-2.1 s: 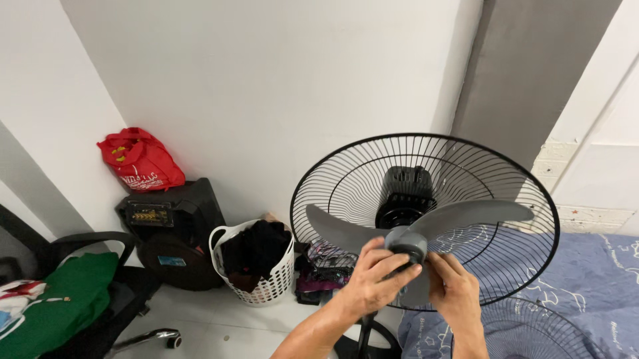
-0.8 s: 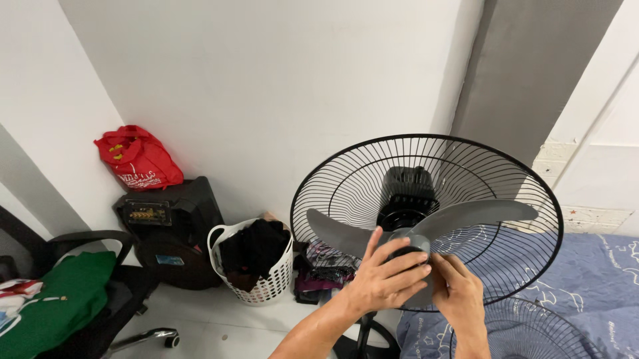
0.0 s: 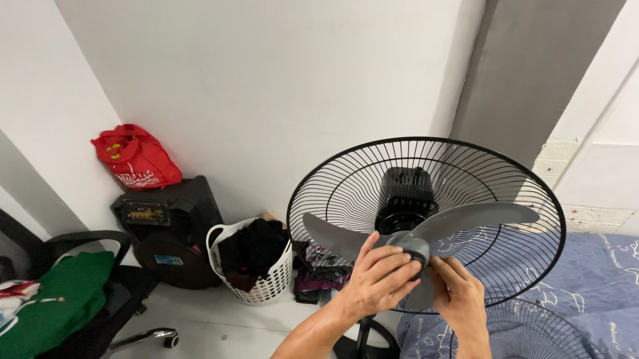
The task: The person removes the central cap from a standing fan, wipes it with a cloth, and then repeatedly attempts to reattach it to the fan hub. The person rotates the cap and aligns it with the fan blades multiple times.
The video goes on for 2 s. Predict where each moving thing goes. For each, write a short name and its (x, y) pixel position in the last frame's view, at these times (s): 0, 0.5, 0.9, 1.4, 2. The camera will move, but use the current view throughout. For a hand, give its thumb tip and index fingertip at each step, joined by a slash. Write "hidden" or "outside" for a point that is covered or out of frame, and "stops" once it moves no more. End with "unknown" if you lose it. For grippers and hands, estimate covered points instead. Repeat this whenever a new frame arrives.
left hand: (416, 277)/(419, 268) (414, 282)/(415, 268) (406, 279)/(421, 274) (415, 282)/(413, 267) (408, 288)/(404, 274)

